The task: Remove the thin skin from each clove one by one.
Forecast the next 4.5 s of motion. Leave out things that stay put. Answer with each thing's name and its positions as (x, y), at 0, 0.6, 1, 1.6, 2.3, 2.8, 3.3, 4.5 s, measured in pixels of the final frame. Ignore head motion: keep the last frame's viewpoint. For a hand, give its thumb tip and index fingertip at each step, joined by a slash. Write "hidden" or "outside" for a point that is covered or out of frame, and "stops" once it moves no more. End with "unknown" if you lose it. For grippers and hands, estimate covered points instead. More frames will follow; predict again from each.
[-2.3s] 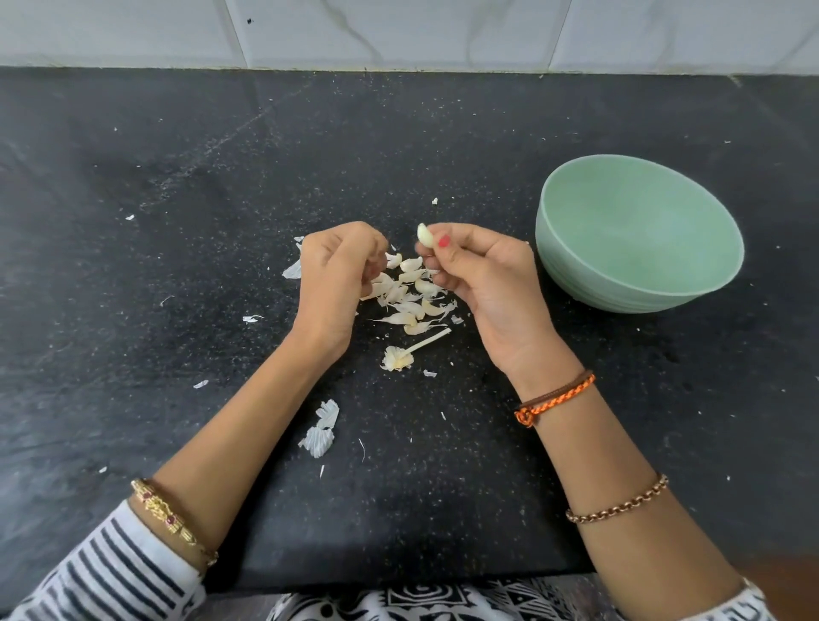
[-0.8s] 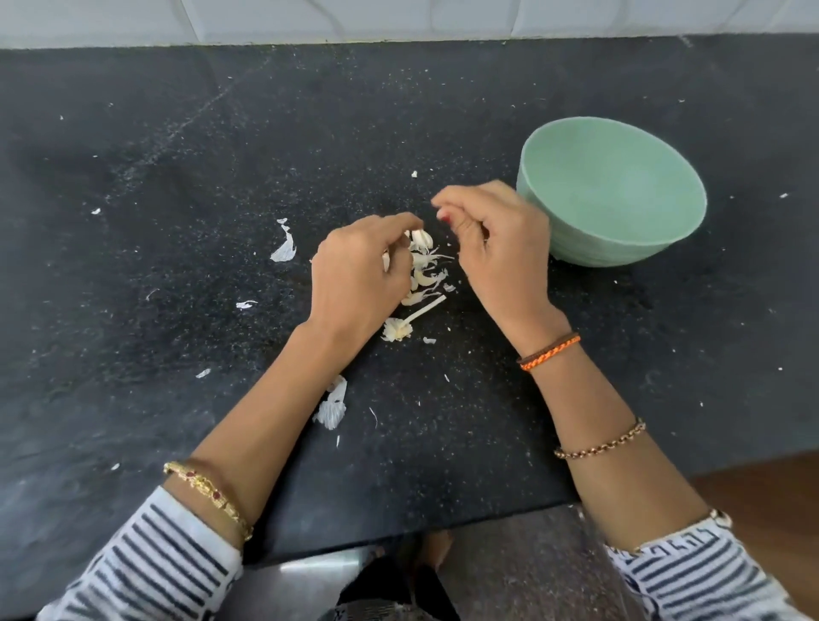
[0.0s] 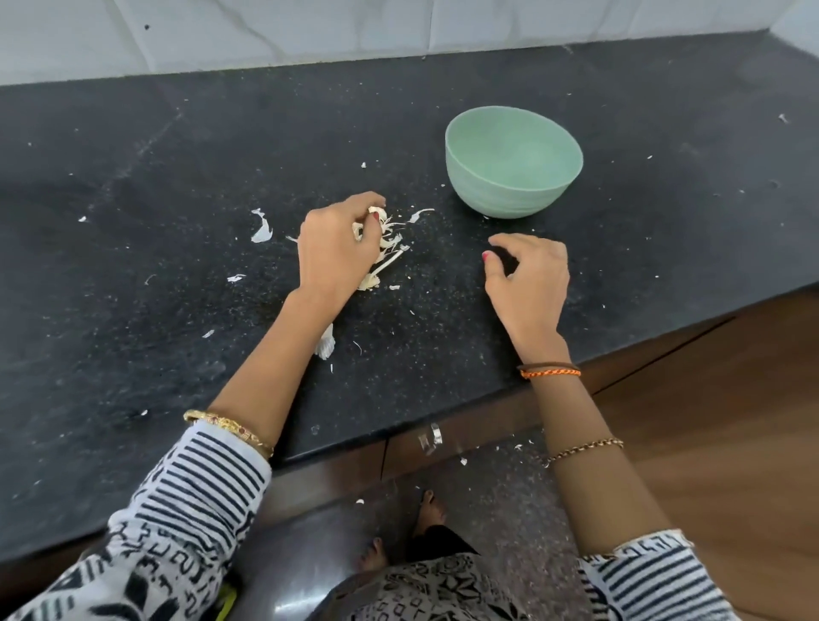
garlic clove: hidden hidden (371, 206) (378, 178) (369, 184) (367, 188) (369, 188) (368, 168)
left hand: (368, 212)/(381, 203) (334, 194)/(345, 184) (337, 189)/(349, 180) (343, 171)/(347, 178) (351, 182)/(363, 182) (350, 190)/(363, 192) (357, 189)/(372, 180) (358, 179)/(360, 184)
right hand: (493, 250)/(493, 236) (406, 201)/(378, 186) (369, 206)/(360, 197) (375, 187)/(376, 162) (367, 188)/(367, 173) (368, 190)/(371, 183) (371, 192)/(372, 187) (369, 180)/(367, 177)

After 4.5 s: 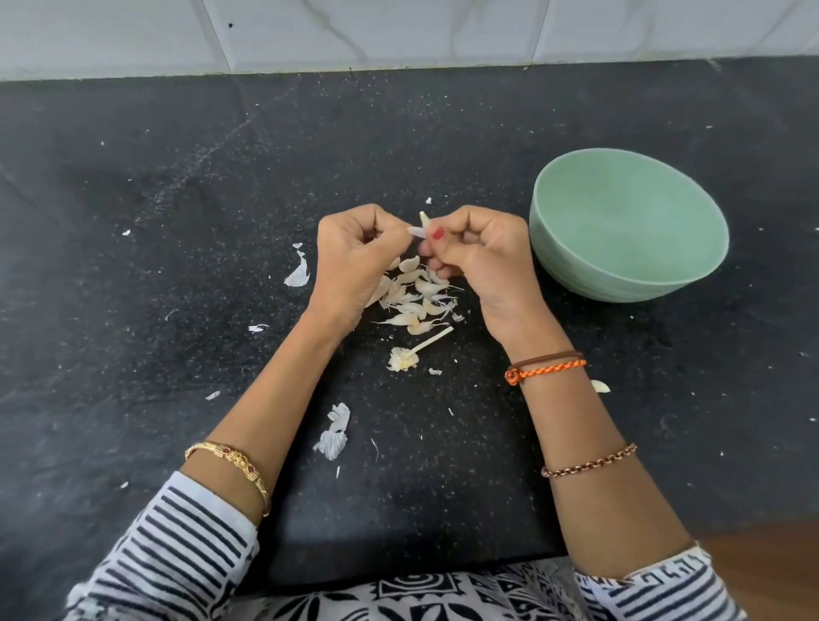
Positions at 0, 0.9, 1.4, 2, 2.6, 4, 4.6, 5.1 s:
garlic clove: (425, 224) (424, 232) (419, 246) (419, 231) (413, 230) (419, 238) (427, 232) (419, 232)
left hand: (411, 236)/(411, 244) (409, 230)/(421, 226) (409, 244)/(422, 238) (407, 239)/(418, 238) (405, 241)/(407, 238) (413, 241)/(412, 252) (397, 231)/(411, 241) (411, 245)/(391, 244)
right hand: (425, 236)/(422, 237) (434, 234)/(421, 223) (441, 238)/(421, 235) (452, 224)/(433, 216) (453, 218)/(429, 212) (428, 230)/(415, 231) (434, 230)/(424, 227) (433, 227)/(418, 223)

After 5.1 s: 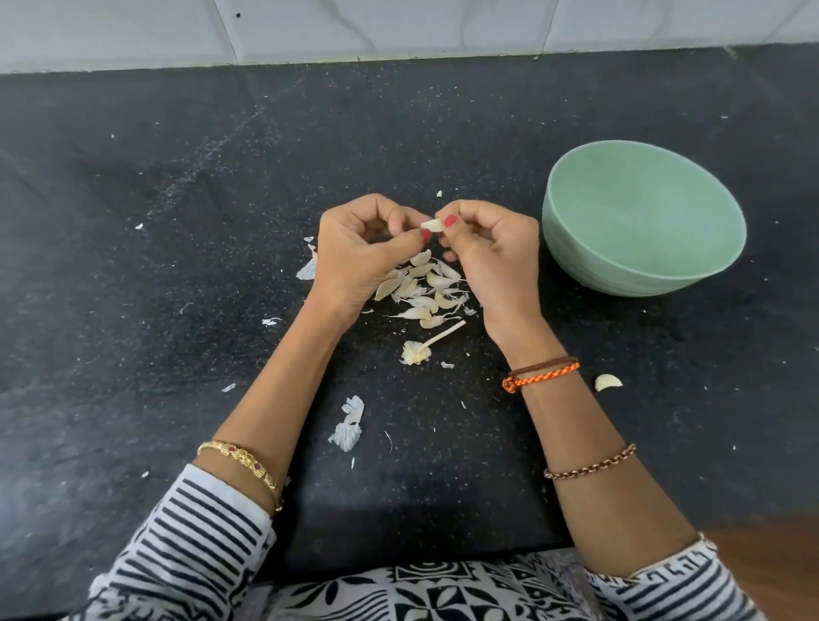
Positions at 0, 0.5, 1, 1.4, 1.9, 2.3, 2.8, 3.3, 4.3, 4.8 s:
garlic clove: (433, 225) (434, 232) (432, 241) (436, 221) (432, 237) (431, 242) (428, 222) (426, 232) stops
left hand: (424, 238)/(404, 238) (416, 241)/(399, 236) (413, 254)/(395, 244) (392, 222)/(418, 220) (426, 241)/(438, 238) (415, 252)/(432, 244) (413, 229)/(427, 235) (366, 202)/(357, 235) (416, 227)/(415, 234) (408, 218)/(405, 235)
right hand: (446, 220)/(432, 217) (445, 224)/(432, 222) (438, 228)/(426, 222) (444, 218)/(432, 215) (438, 227)/(431, 219) (439, 227)/(426, 220) (438, 218)/(428, 207) (435, 229)/(428, 199) (440, 226)/(433, 217) (446, 224)/(436, 217)

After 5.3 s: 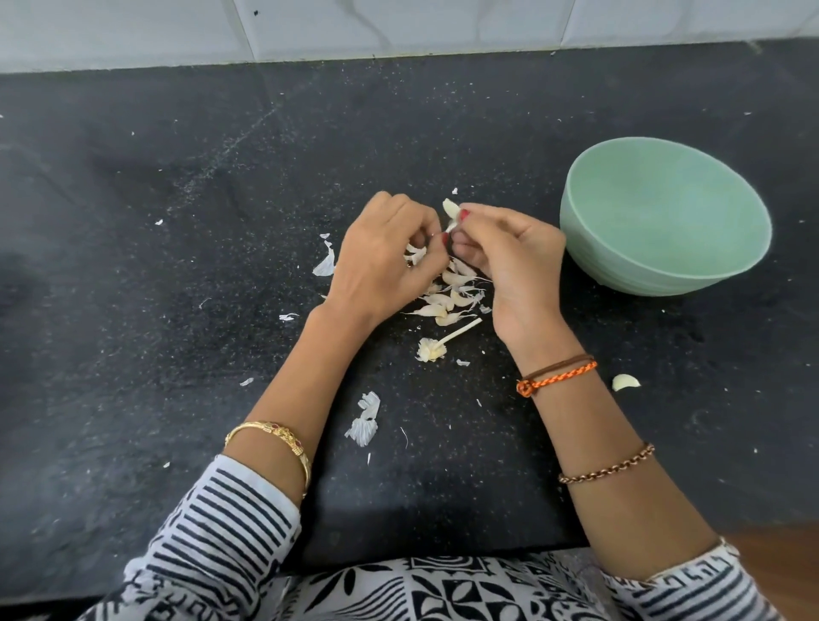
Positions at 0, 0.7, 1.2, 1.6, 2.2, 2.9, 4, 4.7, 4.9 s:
left hand: (430, 227)/(424, 236) (433, 207)/(441, 195) (429, 216)/(438, 219) (425, 227)/(437, 226) (413, 211)/(404, 248) (440, 201)/(445, 218) (412, 192)/(416, 221) (438, 200)/(448, 202) (440, 210)/(445, 199)
right hand: (458, 221)/(453, 210) (453, 221)/(455, 202) (447, 229)/(442, 202) (444, 225)/(438, 198) (446, 212)/(443, 201) (447, 218)/(448, 192) (460, 215)/(467, 198) (452, 225)/(456, 201) (451, 223)/(457, 200)

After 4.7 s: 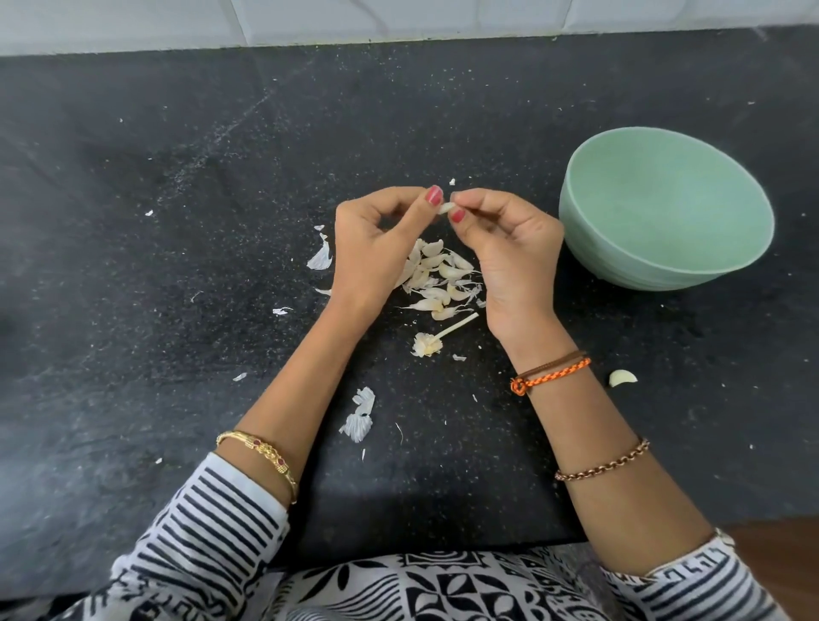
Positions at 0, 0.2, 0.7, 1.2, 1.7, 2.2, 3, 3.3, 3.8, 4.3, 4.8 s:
garlic clove: (445, 207) (450, 203) (453, 213) (455, 213) (455, 212) (439, 220) (442, 207) (440, 207) (440, 212) (439, 214) (468, 207)
left hand: (434, 192)/(445, 194) (436, 202)/(442, 191) (447, 216)/(448, 215) (454, 223)/(448, 228) (436, 205)/(444, 200) (428, 207)/(439, 219) (420, 214)/(425, 226) (435, 207)/(441, 207) (429, 214)/(440, 215) (426, 224)/(435, 231) (426, 224)/(397, 258)
right hand: (449, 218)/(453, 193) (448, 215)/(454, 192) (457, 211)/(461, 182) (455, 213)/(459, 184) (452, 220)/(455, 190) (458, 218)/(461, 178) (447, 215)/(460, 175) (440, 217)/(456, 183) (446, 221)/(453, 191) (445, 225)/(440, 190) (473, 198)/(459, 187)

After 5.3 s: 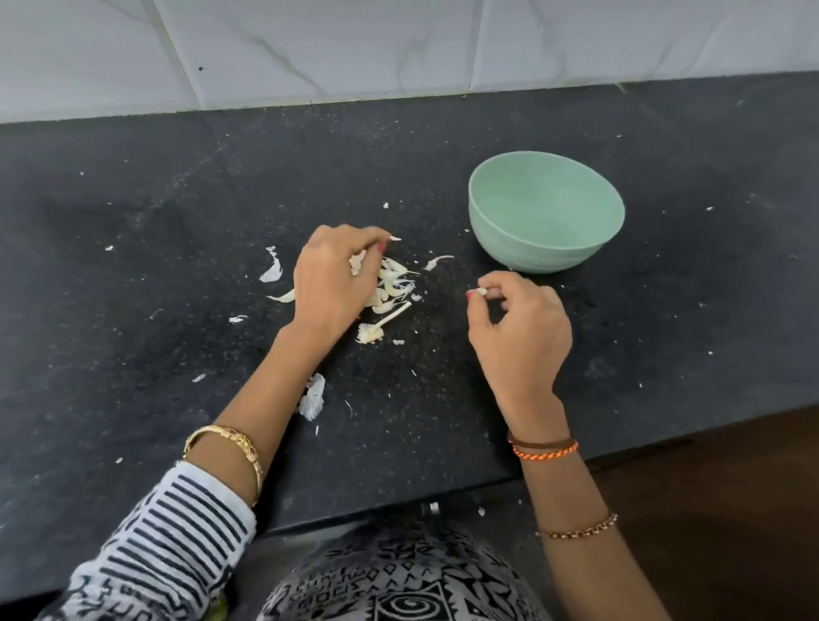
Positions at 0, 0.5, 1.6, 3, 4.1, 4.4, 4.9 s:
garlic clove: (481, 292) hidden (505, 341) (505, 341) (505, 341) hidden hidden
garlic clove: hidden hidden (366, 255) (362, 225) (363, 215) (365, 212) (372, 231)
left hand: (375, 239)/(387, 236) (371, 259)/(393, 246) (328, 227)/(344, 216) (360, 220)/(366, 215) (358, 218)/(361, 206) (363, 215)/(366, 203) (364, 230)/(366, 235)
right hand: (478, 289)/(478, 284) (529, 323)/(523, 307) (368, 250)/(360, 240) (377, 222)/(361, 209) (369, 215)/(360, 206) (370, 215)/(363, 200) (375, 236)/(364, 227)

